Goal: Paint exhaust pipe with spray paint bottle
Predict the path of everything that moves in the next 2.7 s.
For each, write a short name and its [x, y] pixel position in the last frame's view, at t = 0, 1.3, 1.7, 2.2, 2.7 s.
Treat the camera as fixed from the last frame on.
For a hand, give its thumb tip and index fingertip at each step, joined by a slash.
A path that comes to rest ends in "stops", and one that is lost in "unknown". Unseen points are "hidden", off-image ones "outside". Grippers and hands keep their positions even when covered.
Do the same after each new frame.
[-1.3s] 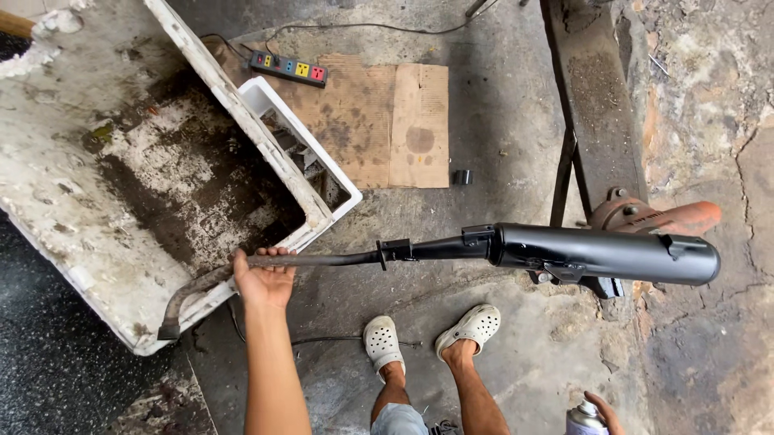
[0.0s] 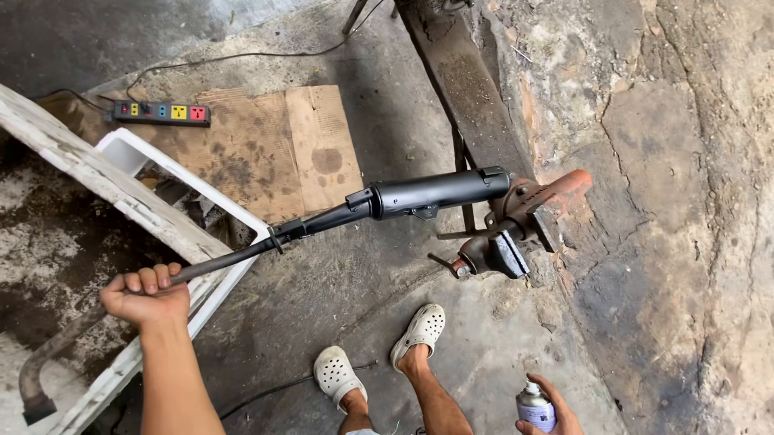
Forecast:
black motorcycle exhaust pipe: [339, 216] [339, 222] [335, 222] [329, 223] [385, 196]
lavender spray paint can: [536, 412] [525, 414] [543, 406] [547, 388] [607, 328]
left hand: [127, 285]/[136, 298] [149, 273]/[160, 270] [155, 276]/[162, 273] [205, 296]/[180, 300] [383, 197]/[371, 181]
right hand: [515, 428]/[528, 380] [506, 429]/[523, 382] [524, 419]/[540, 373] [531, 399]/[543, 359] [584, 316]/[589, 282]

